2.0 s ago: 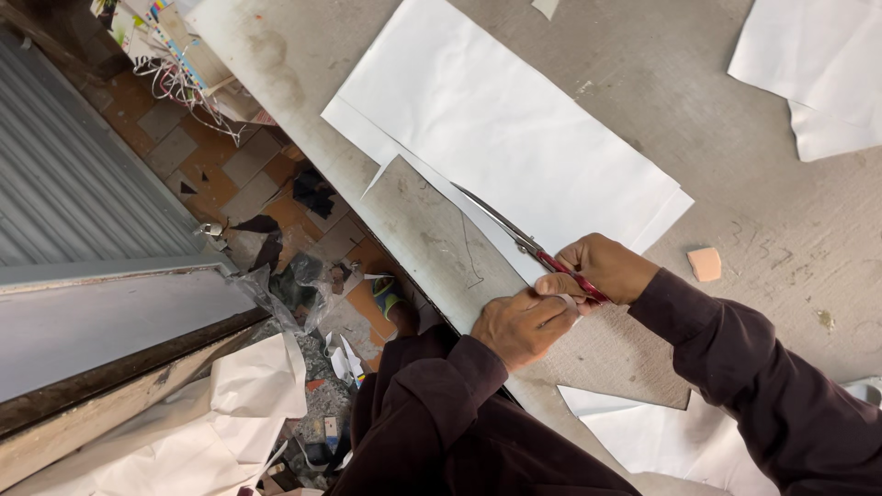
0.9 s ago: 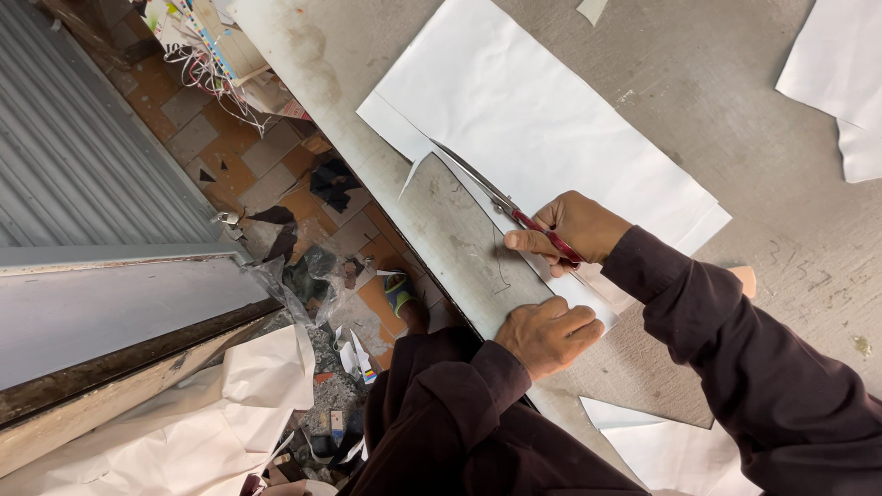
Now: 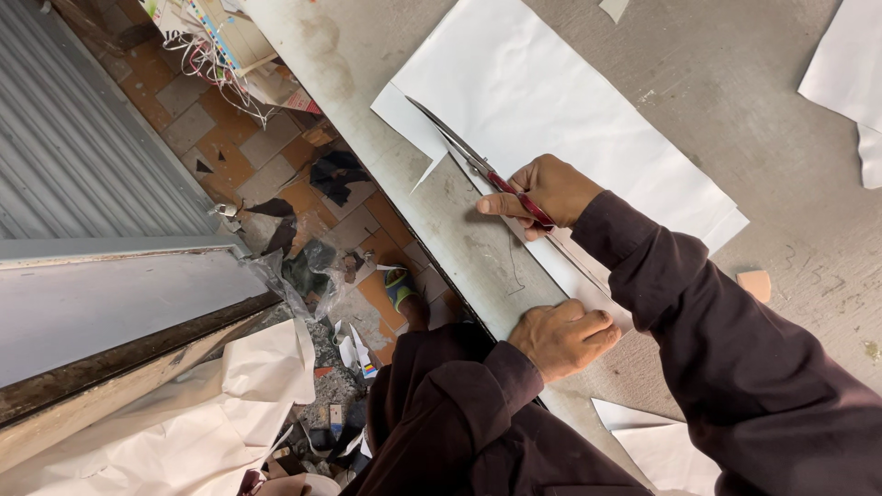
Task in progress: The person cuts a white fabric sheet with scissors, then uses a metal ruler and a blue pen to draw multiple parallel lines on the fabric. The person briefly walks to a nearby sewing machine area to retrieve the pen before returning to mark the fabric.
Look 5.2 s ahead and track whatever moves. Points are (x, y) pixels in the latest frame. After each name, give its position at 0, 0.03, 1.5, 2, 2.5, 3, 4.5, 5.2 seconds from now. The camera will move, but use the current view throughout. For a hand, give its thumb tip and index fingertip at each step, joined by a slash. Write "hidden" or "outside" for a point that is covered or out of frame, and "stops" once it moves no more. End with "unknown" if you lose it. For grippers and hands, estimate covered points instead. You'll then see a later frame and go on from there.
red-handled scissors: (485, 169) (484, 168) (631, 409) (593, 405) (563, 395) (612, 373) (609, 359) (639, 335)
white rectangular fabric sheet: (551, 154) (552, 152) (581, 162) (569, 159) (574, 152) (570, 154) stops
white rectangular fabric template: (565, 145) (565, 145) (565, 145) (554, 158) (558, 154) (553, 156) stops
left hand: (603, 333)/(611, 331) (603, 332)/(611, 331) (559, 269)/(550, 261) (648, 225)/(696, 179) (609, 306)/(652, 290) (614, 301)/(631, 301) stops
right hand: (481, 208)/(528, 221) (481, 207)/(527, 220) (609, 435)/(599, 453) (565, 413)/(552, 427) (566, 439)/(524, 439) (590, 380)/(566, 397) (582, 364)/(560, 392) (613, 333)/(591, 355)

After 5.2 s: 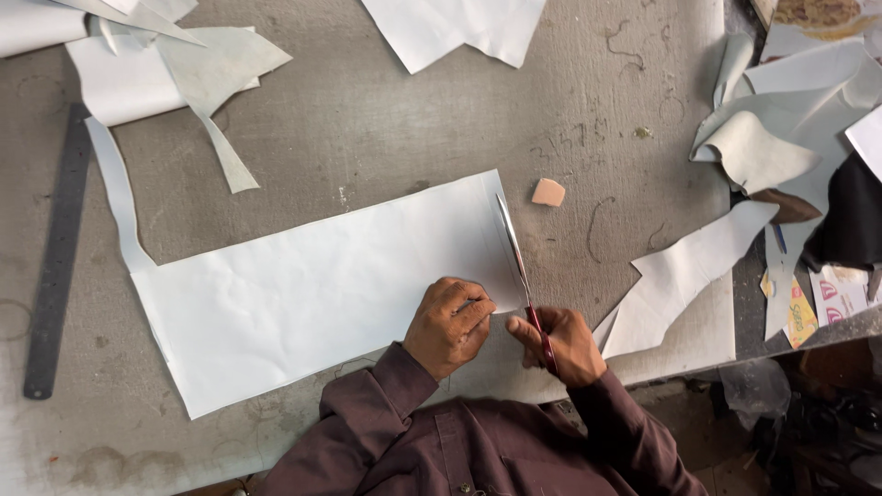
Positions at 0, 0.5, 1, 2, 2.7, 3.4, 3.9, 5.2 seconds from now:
red-handled scissors: (526, 296) (522, 268) (543, 240) (305, 214) (286, 225) (272, 228) (284, 224) (353, 111)
white rectangular fabric sheet: (331, 289) (330, 289) (354, 283) (325, 289) (324, 298) (316, 300) (310, 299) (337, 294)
white rectangular fabric template: (329, 288) (328, 287) (352, 280) (314, 293) (311, 303) (302, 306) (295, 306) (334, 293)
left hand: (487, 317)/(493, 308) (488, 315)/(491, 310) (489, 316)/(492, 310) (204, 328)/(162, 314) (208, 324)/(150, 301) (206, 324)/(144, 300) (205, 324)/(142, 300) (176, 327)/(127, 310)
right hand: (513, 324)/(523, 340) (509, 303)/(521, 325) (521, 280)/(541, 288) (324, 234)/(359, 212) (304, 260)/(340, 229) (294, 272)/(323, 228) (305, 262)/(337, 226) (494, 282)/(508, 282)

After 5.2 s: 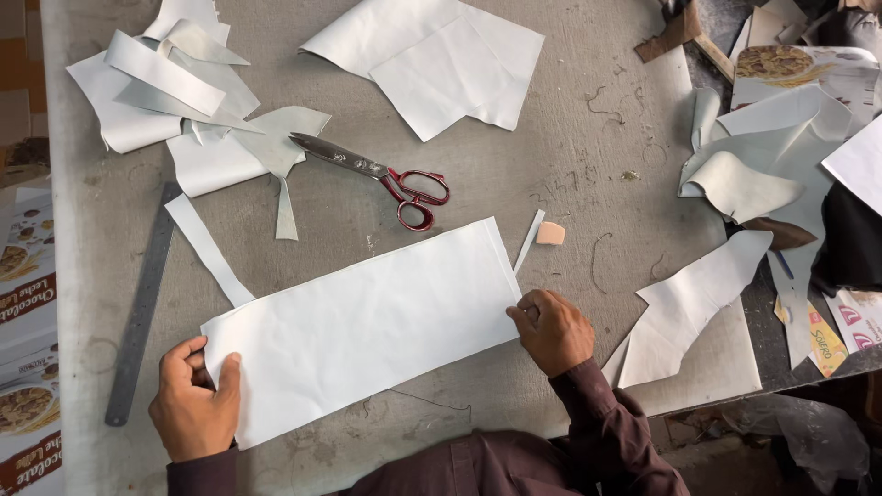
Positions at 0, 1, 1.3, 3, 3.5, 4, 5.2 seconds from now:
white rectangular fabric sheet: (372, 328) (349, 355) (332, 365) hidden (410, 367) (372, 364) (409, 377)
white rectangular fabric template: (369, 325) (677, 215) (676, 216) (795, 221) (746, 282) (711, 119) (692, 158)
thin white fabric strip: (529, 241) (529, 241) (529, 241) (529, 241) (529, 241) (529, 241) (560, 260)
left hand: (237, 362)/(199, 347) (232, 431)/(179, 408) (238, 444)/(181, 419) unknown
right hand: (511, 312)/(524, 311) (680, 223)/(691, 214) (472, 320)/(469, 289) (767, 180)/(750, 176) (713, 180)/(713, 158) (666, 168)/(678, 164) (538, 239)/(553, 225)

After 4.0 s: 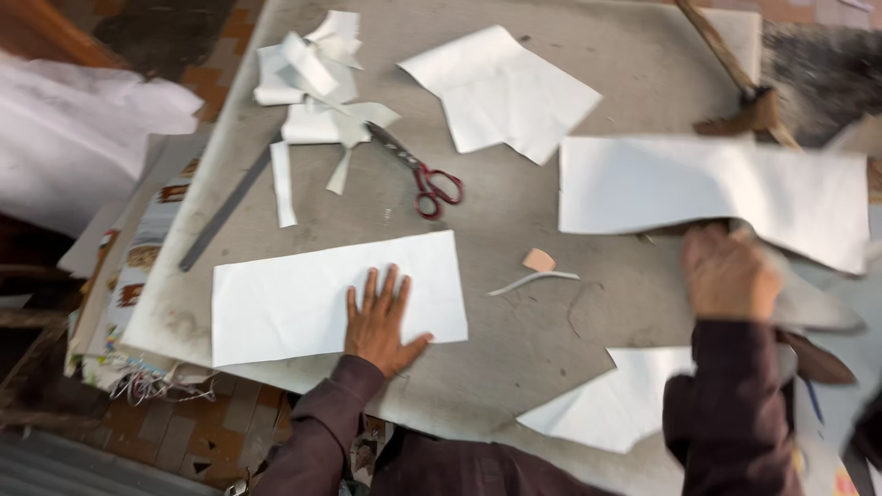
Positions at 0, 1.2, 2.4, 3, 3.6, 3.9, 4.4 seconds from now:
white rectangular fabric sheet: (338, 300) (361, 326) stops
white rectangular fabric template: (710, 190) (618, 188) stops
metal ruler: (230, 203) (230, 203) (235, 218) (401, 315) (396, 314) (405, 300) (403, 298)
peach tailor's chalk: (539, 260) (543, 270) (554, 393) (528, 354) hidden hidden hidden
thin white fabric strip: (533, 278) (552, 301) (558, 282) stops
left hand: (432, 338)/(407, 279) (346, 314)/(313, 273) (202, 247)/(198, 250) (347, 309)/(354, 299) (322, 321)/(317, 304) (322, 313)/(322, 304) (325, 307)/(319, 289)
right hand: (695, 246)/(711, 246) (536, 270)/(556, 264) (562, 395)/(573, 388) (514, 348)/(528, 335) (488, 326)/(496, 313) (503, 307)/(505, 304) (502, 312)/(506, 294)

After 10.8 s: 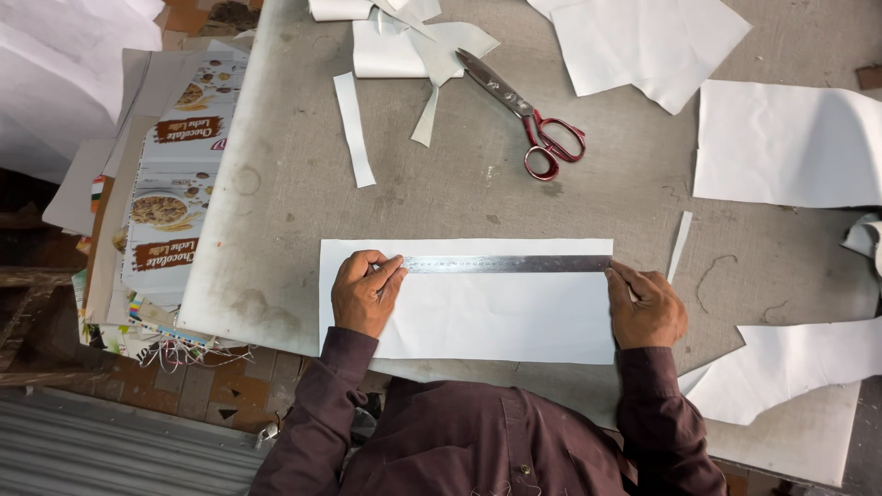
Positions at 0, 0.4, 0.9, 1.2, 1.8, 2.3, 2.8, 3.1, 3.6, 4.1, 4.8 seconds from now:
metal ruler: (503, 263) (503, 265) (504, 263) (500, 264) (504, 264) (502, 264) (502, 261) (502, 261) (502, 262) (508, 263) (532, 258)
peach tailor's chalk: hidden hidden hidden hidden hidden hidden hidden hidden hidden (599, 273) (415, 243)
left hand: (406, 274)/(400, 258) (404, 275)/(398, 259) (416, 276)/(423, 270) (453, 315)/(433, 269) (461, 319)/(436, 270) (471, 321)/(448, 269) (506, 328)/(489, 264) (507, 331)/(490, 266) (505, 332)/(491, 267) (514, 329)/(495, 261) (531, 331)/(498, 275)
right hand: (610, 274)/(615, 268) (609, 275)/(614, 269) (609, 275)/(613, 267) (608, 274)/(615, 268) (609, 276)/(616, 270) (612, 276)/(617, 271) (611, 273)/(616, 265) (613, 273)/(615, 256) (613, 271)/(615, 258) (593, 278)/(607, 253) (422, 252)/(418, 234)

